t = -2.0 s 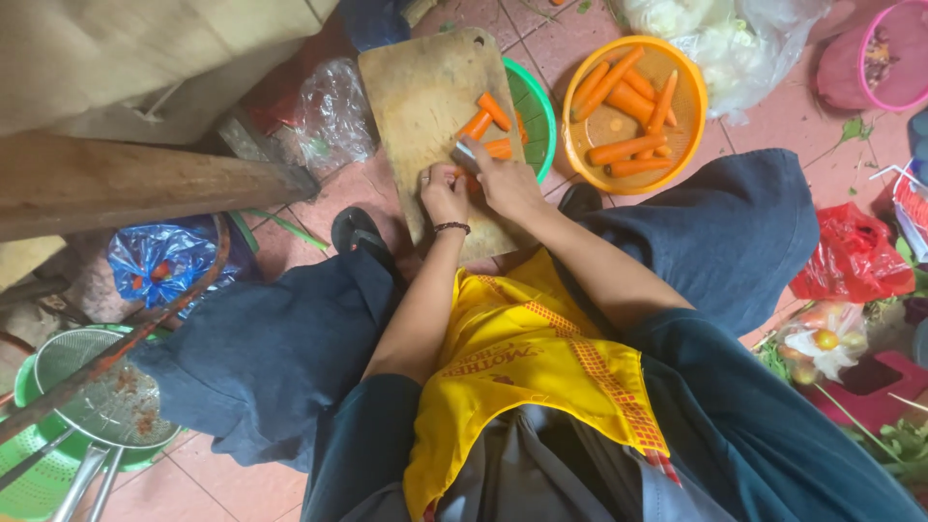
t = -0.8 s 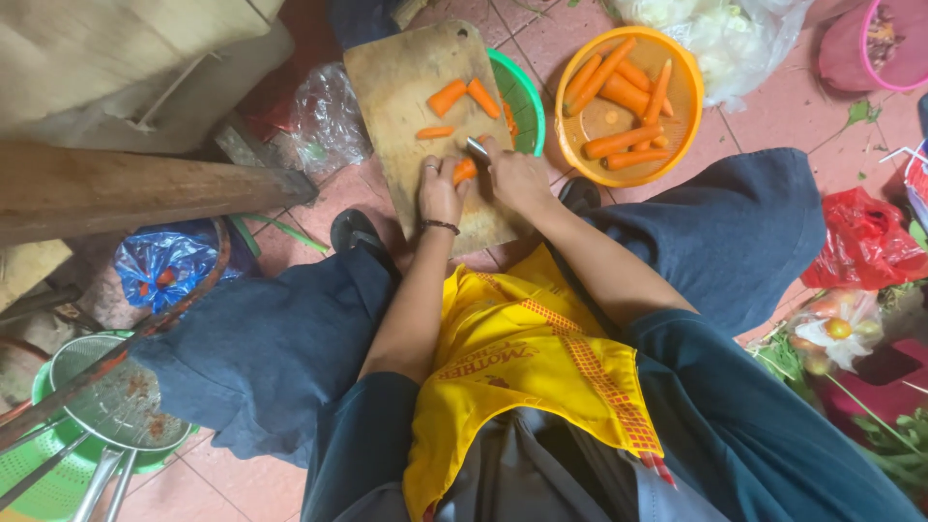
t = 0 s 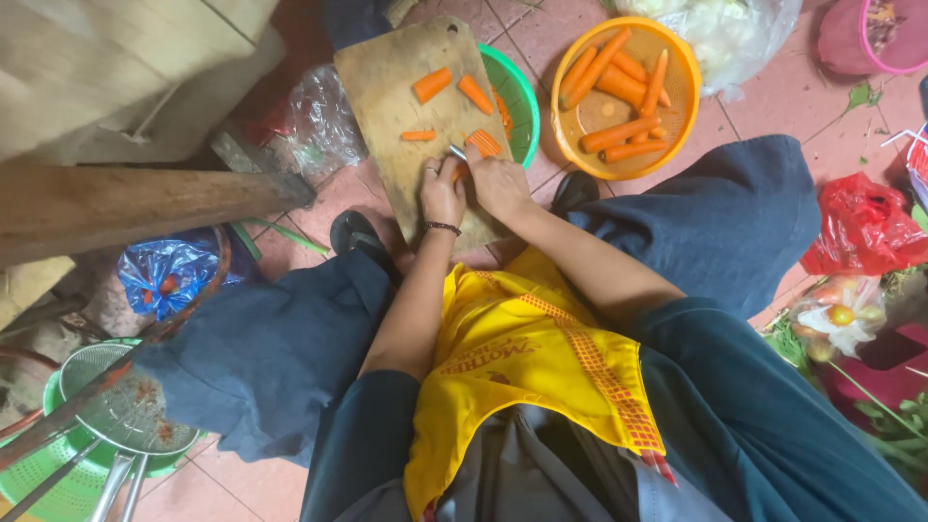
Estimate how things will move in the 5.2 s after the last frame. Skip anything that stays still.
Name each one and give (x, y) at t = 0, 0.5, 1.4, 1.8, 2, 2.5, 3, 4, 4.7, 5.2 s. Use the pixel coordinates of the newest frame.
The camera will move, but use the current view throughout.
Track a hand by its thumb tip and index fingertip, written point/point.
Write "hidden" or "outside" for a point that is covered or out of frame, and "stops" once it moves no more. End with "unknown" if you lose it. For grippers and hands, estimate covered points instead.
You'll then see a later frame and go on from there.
metal crinkle cutter: (458, 154) (455, 156) (446, 160) (444, 168) (455, 159) (443, 171) (513, 137) (472, 135) (450, 137) (453, 135)
carrot piece cut into sticks: (457, 171) (451, 172) (450, 176) (449, 178) (449, 179) (467, 166) (485, 151) (445, 167) (446, 162) (448, 159)
left hand: (457, 180)/(458, 160) (455, 176)/(451, 162) (447, 181)/(448, 169) (447, 178)/(446, 174) (449, 182)/(447, 178) (443, 176)/(443, 172) (484, 172)/(482, 147) (446, 165)/(431, 150) (453, 158)/(449, 149) (456, 154)/(447, 148)
right hand: (479, 174)/(477, 156) (479, 175)/(475, 157) (468, 176)/(468, 159) (465, 180)/(462, 167) (470, 178)/(468, 155) (464, 181)/(463, 168) (510, 149)/(524, 118) (481, 155)/(484, 131) (470, 154)/(471, 138) (466, 152)/(469, 135)

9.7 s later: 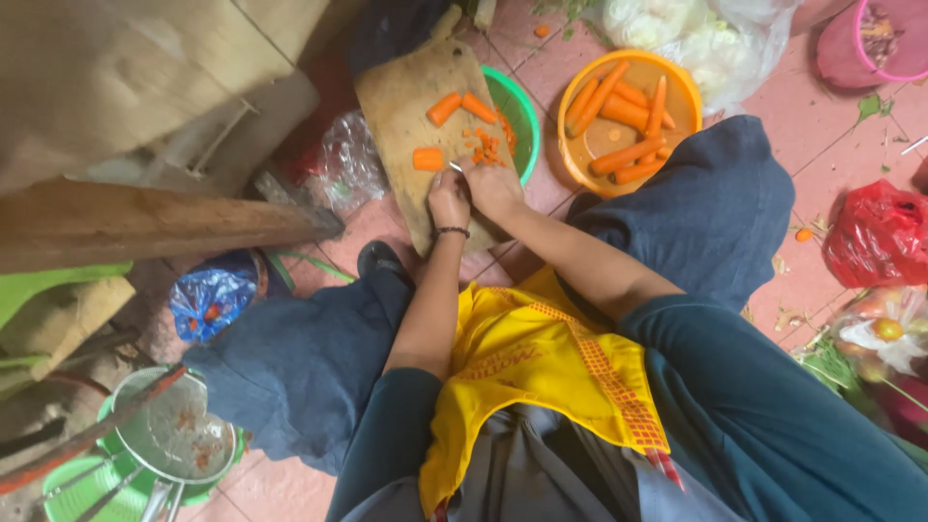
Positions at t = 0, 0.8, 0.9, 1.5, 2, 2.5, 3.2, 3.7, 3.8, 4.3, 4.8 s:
metal crinkle cutter: (455, 168) (467, 154) (468, 156) (553, 108) (535, 106) (499, 99) (480, 129) (504, 143) (512, 140) (543, 148) (514, 157)
wooden cutting board: (435, 149) (435, 149) (435, 149) (435, 149) (435, 149) (435, 149) (431, 136) (429, 150) (429, 147) (452, 159) (453, 158)
carrot piece cut into sticks: hidden (459, 178) (460, 178) (482, 139) (504, 109) hidden hidden hidden hidden hidden hidden
slender carrot chunk: (480, 107) (480, 107) (480, 107) (480, 107) (480, 107) (484, 67) (463, 106) stops
short wide carrot chunk: (428, 160) (428, 160) (428, 160) (428, 160) (428, 160) (428, 160) (428, 160) (428, 160) (428, 160) (428, 160) (473, 191)
left hand: (455, 183)/(457, 171) (459, 184)/(458, 178) (458, 185)/(455, 177) (499, 152)/(470, 115) (496, 110)/(482, 87) (457, 104)/(458, 76) (430, 163)/(420, 150) (393, 181)/(353, 170) (403, 180)/(385, 170) (433, 200)/(425, 210) (482, 195)/(478, 179)
right hand: (472, 174)/(470, 165) (472, 169)/(479, 155) (475, 171)/(484, 150) (553, 97)/(563, 90) (535, 116)/(548, 104) (497, 119)/(506, 106) (485, 139)/(496, 124) (506, 140)/(521, 127) (515, 136)/(525, 122) (541, 141)/(539, 136) (514, 171)/(527, 145)

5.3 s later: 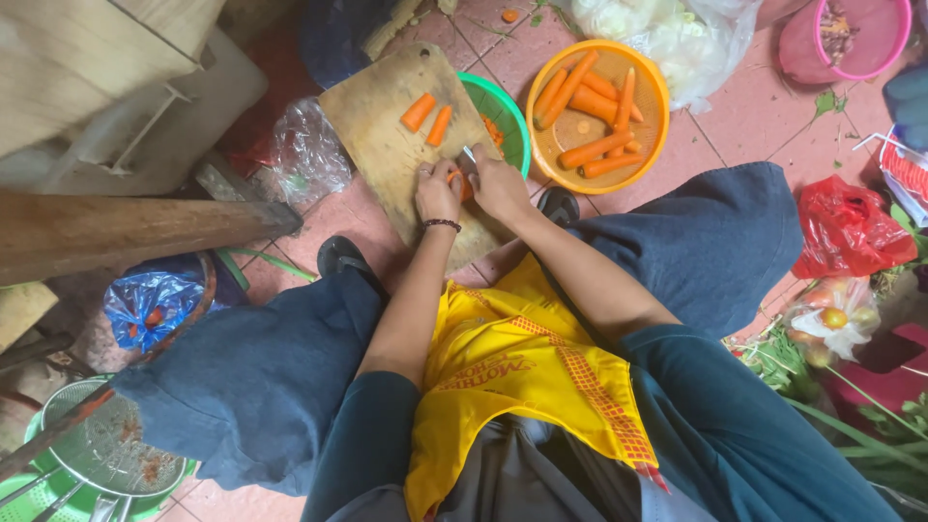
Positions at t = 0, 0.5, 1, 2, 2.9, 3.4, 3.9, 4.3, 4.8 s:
metal crinkle cutter: (468, 157) (458, 162) (464, 159) (459, 165) (498, 142) (477, 157) (472, 154) (462, 162) (471, 154)
left hand: (457, 176)/(453, 169) (451, 176)/(453, 167) (456, 177)/(451, 173) (456, 175)/(452, 173) (441, 194)/(464, 168) (470, 193)/(456, 162) (468, 191)/(459, 165) stops
right hand: (472, 176)/(480, 158) (468, 179)/(471, 166) (472, 182)/(476, 159) (469, 181)/(470, 160) (496, 155)/(506, 133) (483, 175)/(486, 156) (481, 171)/(483, 156) (476, 179)/(473, 157) (476, 172)/(482, 154)

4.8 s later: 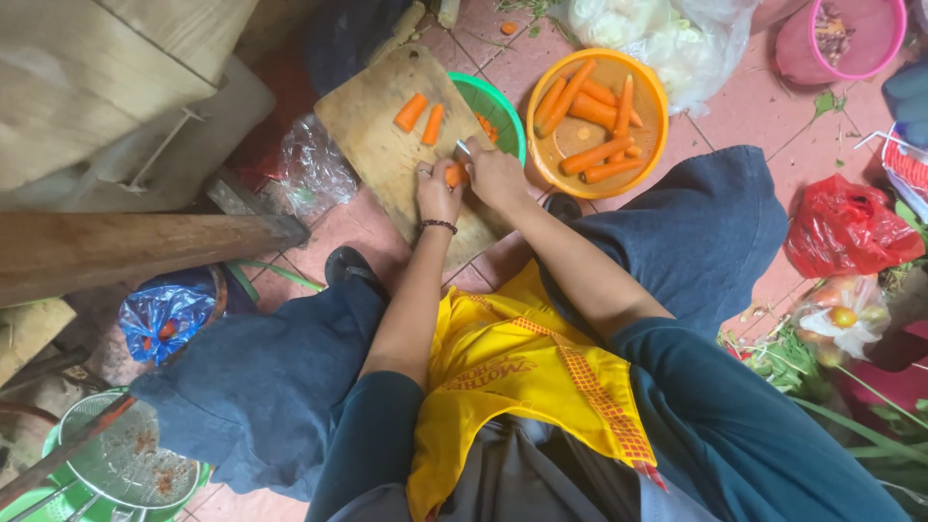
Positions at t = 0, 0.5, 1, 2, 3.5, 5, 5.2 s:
slender carrot chunk: (432, 123) (432, 123) (432, 123) (432, 123) (448, 167) (442, 168) (454, 185)
left hand: (461, 184)/(451, 163) (457, 186)/(447, 164) (454, 175)/(449, 157) (450, 182)/(445, 167) (441, 165)/(431, 151) (450, 163)/(435, 150) (462, 180)/(453, 169)
right hand: (470, 167)/(475, 149) (467, 164)/(470, 146) (464, 161)/(464, 149) (466, 162)/(468, 145) (460, 165)/(463, 146) (457, 157)/(464, 137) (457, 152)/(466, 134)

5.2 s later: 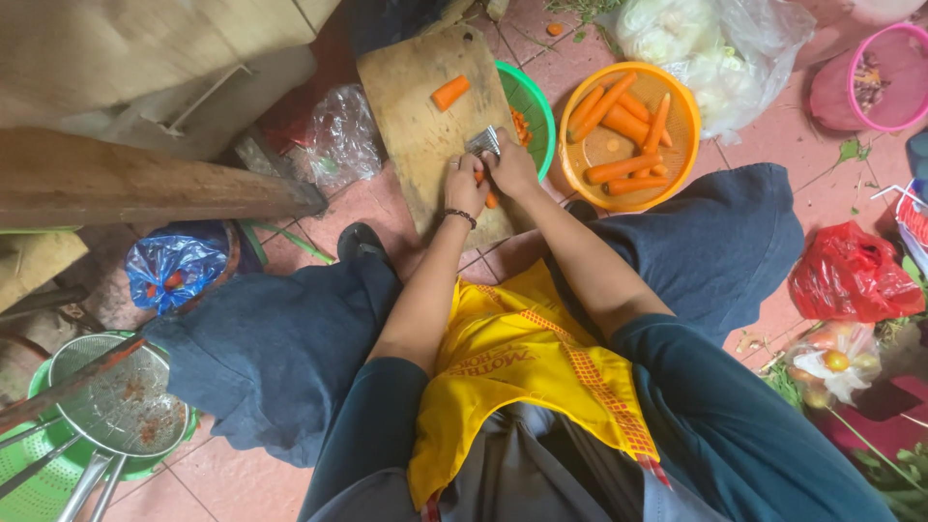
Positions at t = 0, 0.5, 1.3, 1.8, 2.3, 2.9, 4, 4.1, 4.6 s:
metal crinkle cutter: (484, 142) (476, 149) (478, 149) (494, 140) (481, 148) (480, 145) (504, 145) (515, 137) (495, 144)
slender carrot chunk: (483, 184) (465, 169) (470, 176) (465, 165) (464, 172) (465, 170) (469, 174) (470, 180) (475, 167)
left hand: (485, 184)/(478, 171) (468, 172)/(458, 163) (467, 173)/(460, 163) (467, 172)/(452, 154) (468, 167)/(454, 157) (466, 168)/(457, 153) (454, 172)/(454, 151) (460, 194)/(474, 160) (474, 182)/(463, 159)
right hand: (486, 155)/(497, 138) (479, 164)/(488, 144) (478, 161)/(489, 140) (493, 155)/(504, 137) (482, 167)/(488, 148) (481, 164)/(487, 144) (503, 149)/(515, 126) (512, 154)/(528, 128) (496, 160)/(506, 150)

